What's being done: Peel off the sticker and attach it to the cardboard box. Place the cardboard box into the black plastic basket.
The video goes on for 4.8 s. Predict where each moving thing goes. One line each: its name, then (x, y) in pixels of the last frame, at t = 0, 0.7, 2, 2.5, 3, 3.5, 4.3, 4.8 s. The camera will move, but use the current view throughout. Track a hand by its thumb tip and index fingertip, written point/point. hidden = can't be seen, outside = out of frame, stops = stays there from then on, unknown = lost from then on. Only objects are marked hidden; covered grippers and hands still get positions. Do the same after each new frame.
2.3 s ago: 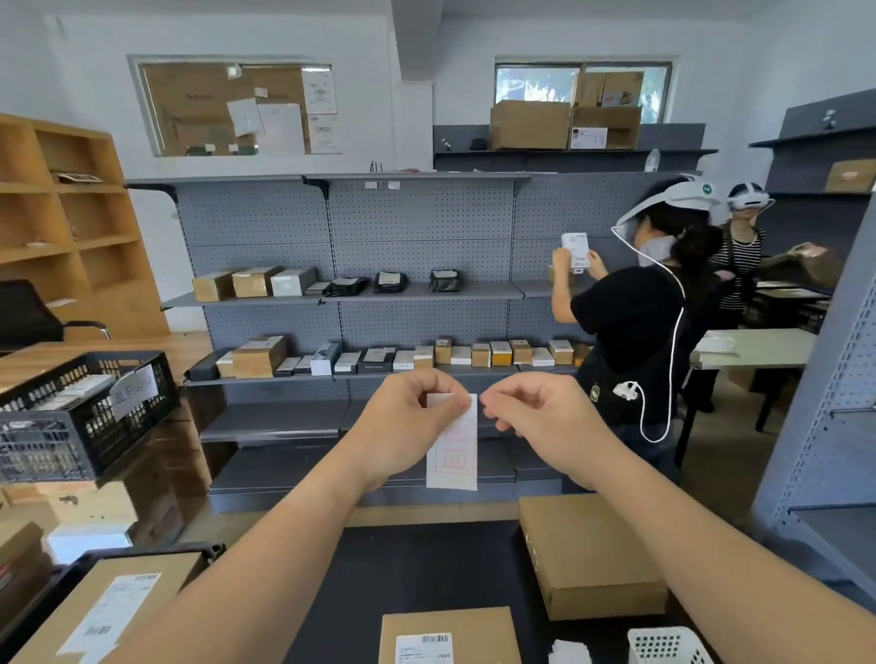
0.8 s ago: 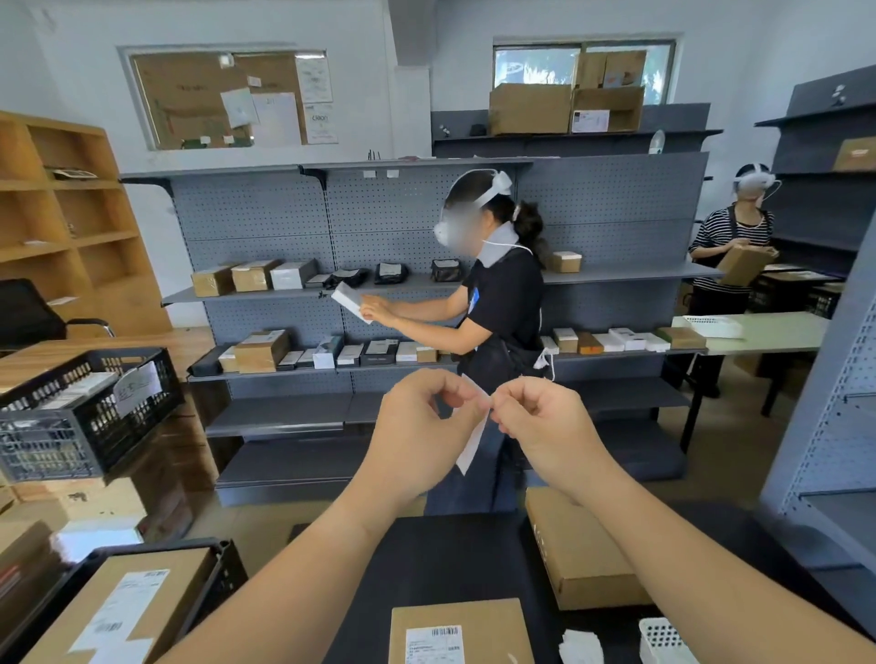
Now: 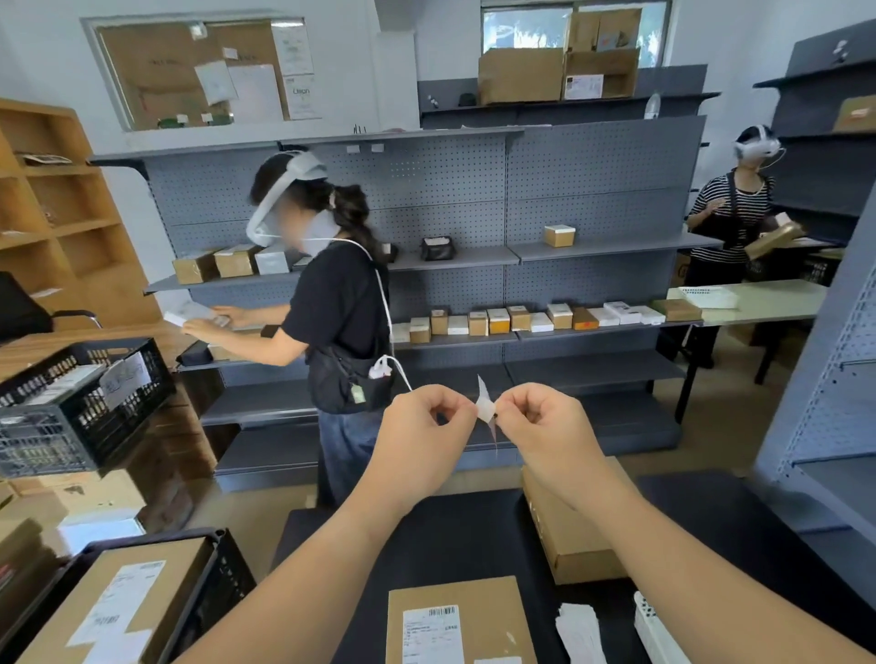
white sticker with red stamp: (485, 408) (639, 537) (638, 593) (586, 600) (515, 617) (497, 610) (489, 621) (492, 623)
white sticker backing paper: (491, 422) (686, 563) outside hidden hidden hidden hidden hidden
left hand: (468, 402)/(476, 415) (604, 519)/(593, 541) (619, 581)/(628, 590) (556, 576)/(576, 588) (465, 598)/(478, 600) (474, 605)/(471, 615) (471, 615)/(459, 599) (459, 614)/(463, 613)
right hand: (499, 407)/(492, 418) (719, 589)/(729, 619) outside (599, 572)/(584, 605) (526, 599)/(524, 589) (516, 598)/(518, 591) (503, 610)/(513, 597) (523, 619)/(521, 603)

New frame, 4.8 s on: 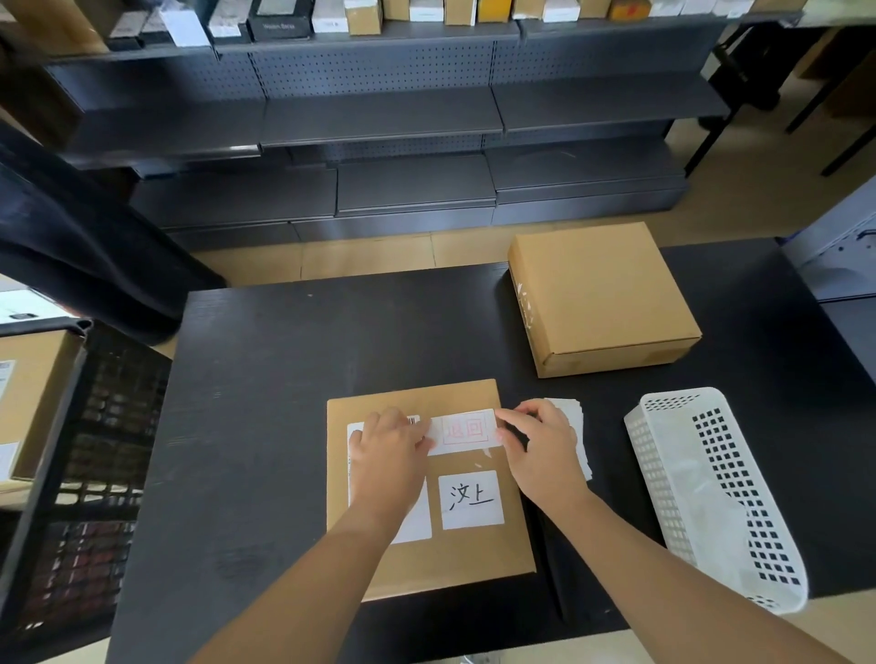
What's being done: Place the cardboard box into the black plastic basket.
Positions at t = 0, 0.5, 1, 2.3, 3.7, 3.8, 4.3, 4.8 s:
cardboard box with shipping label and handwritten label: (427, 489) (424, 491) (408, 468) outside outside outside outside outside
white sticker with red stamp: (461, 431) (463, 432) (452, 400) outside outside outside outside outside
left hand: (419, 428)/(424, 422) (355, 487)/(329, 469) (330, 473)/(324, 455) unknown
right hand: (501, 428)/(499, 409) (495, 479)/(513, 455) (490, 447)/(503, 422) outside outside outside outside unknown

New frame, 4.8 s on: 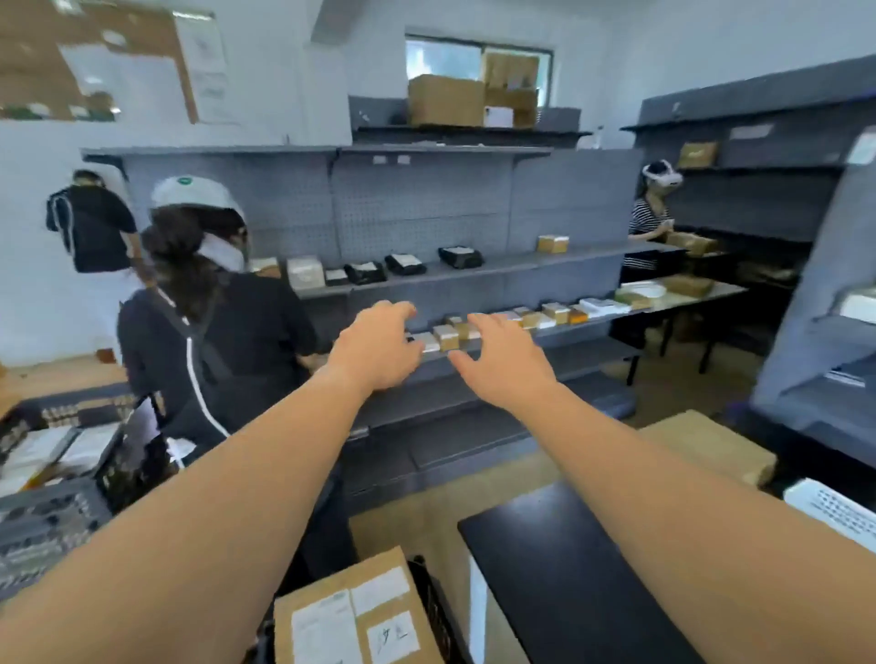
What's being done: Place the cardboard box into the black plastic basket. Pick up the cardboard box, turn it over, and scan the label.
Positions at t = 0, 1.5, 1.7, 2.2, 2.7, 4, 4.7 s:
plain cardboard box with one shipping label: (709, 449) (709, 449) (709, 449) (716, 446) (703, 442) (757, 507) (712, 568)
left hand: (420, 342)/(413, 311) outside (830, 425)/(802, 415) (724, 459)/(694, 463) (711, 462)/(688, 459) (787, 494)/(740, 482) (723, 596)/(684, 575)
right hand: (453, 345)/(471, 312) outside outside/(874, 418) (759, 446)/(763, 435) (749, 445)/(747, 438) (796, 507)/(775, 490) (781, 577)/(757, 545)

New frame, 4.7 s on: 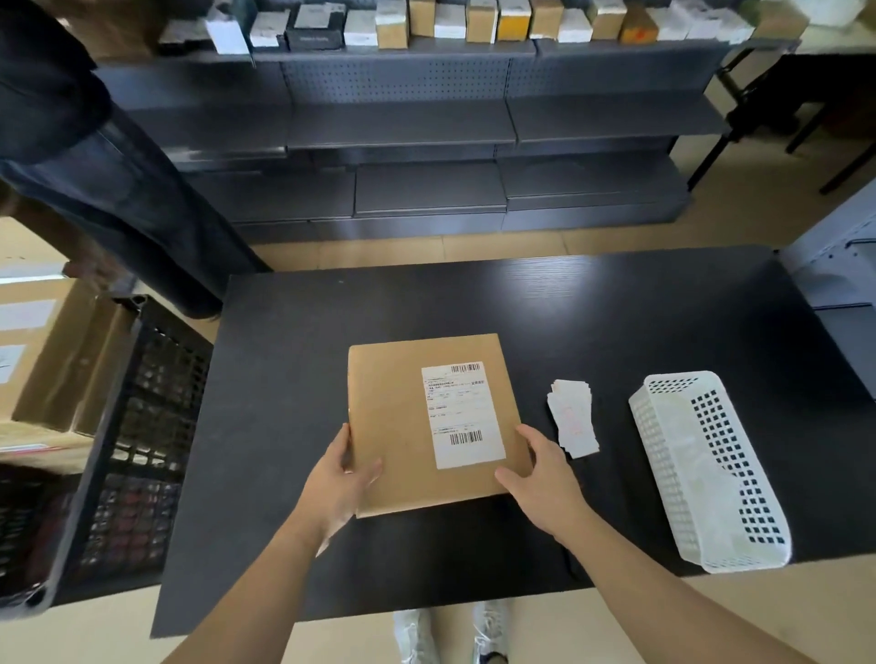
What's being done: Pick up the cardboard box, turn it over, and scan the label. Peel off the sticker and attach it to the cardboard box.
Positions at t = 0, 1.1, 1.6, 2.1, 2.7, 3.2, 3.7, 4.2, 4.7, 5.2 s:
plain cardboard box with one shipping label: (437, 423) (450, 435) stops
black handheld barcode scanner: (582, 548) (575, 498) (581, 507) (592, 480) (570, 449) (567, 446) (565, 450) (576, 458) (576, 511) (578, 507)
left hand: (379, 461)/(364, 422) (405, 503)/(416, 468) (409, 508)/(412, 468) (409, 508)/(412, 468) (409, 498)/(414, 459) (407, 496)/(413, 459) (408, 495)/(414, 458) (407, 497)/(414, 457) (399, 521)/(409, 478) (408, 516)/(420, 477)
right hand: (497, 467)/(519, 423) (550, 497)/(600, 493) (555, 515)/(600, 504) (571, 495)/(606, 475) (549, 474)/(581, 455) (544, 464)/(578, 441) (543, 465)/(587, 436) (554, 477)/(592, 457) (545, 506)/(594, 495) (545, 498)/(593, 485)

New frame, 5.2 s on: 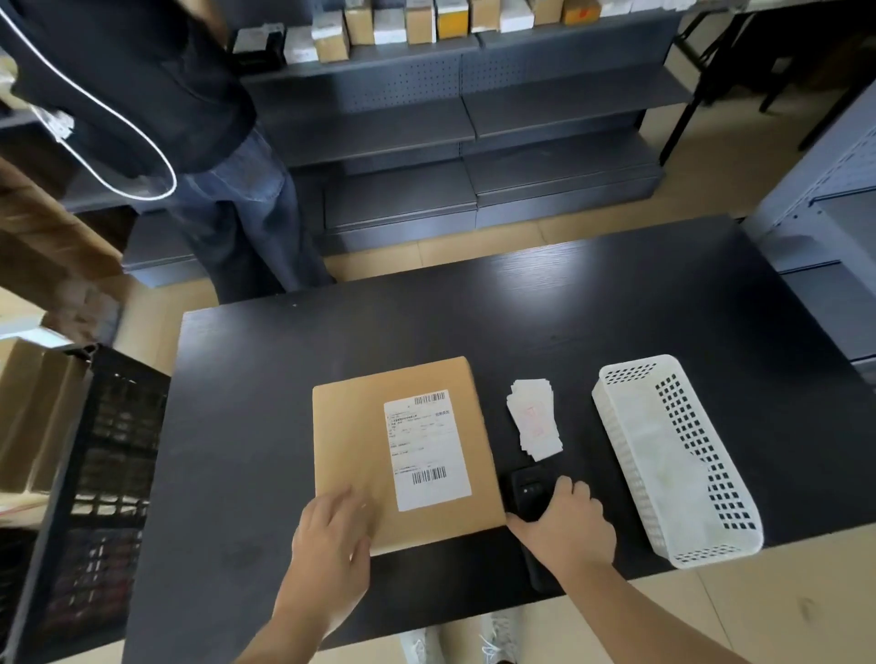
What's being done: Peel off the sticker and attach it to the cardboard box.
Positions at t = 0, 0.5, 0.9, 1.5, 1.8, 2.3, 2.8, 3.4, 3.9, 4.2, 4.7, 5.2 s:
white sticker with red stamp: (535, 418) (535, 418) (548, 417) (552, 414) (552, 418) (554, 388) (555, 416) (539, 398) (536, 356) (504, 209) hidden hidden
left hand: (360, 544)/(370, 502) (538, 409)/(538, 397) (532, 419)/(536, 398) (529, 400)/(545, 408) (522, 401)/(544, 404) (537, 365)/(542, 380) (534, 392)/(547, 398) (529, 384)/(532, 388) (533, 335)/(535, 335) (496, 173)/(494, 192) unknown
right hand: (503, 508)/(556, 488) (553, 442)/(573, 448) (562, 440)/(565, 444) (566, 429)/(562, 433) (562, 421)/(564, 423) (571, 380)/(567, 385) (583, 417)/(572, 425) (560, 425)/(564, 419) (572, 348)/(566, 349) (555, 162)/(548, 162) outside unknown

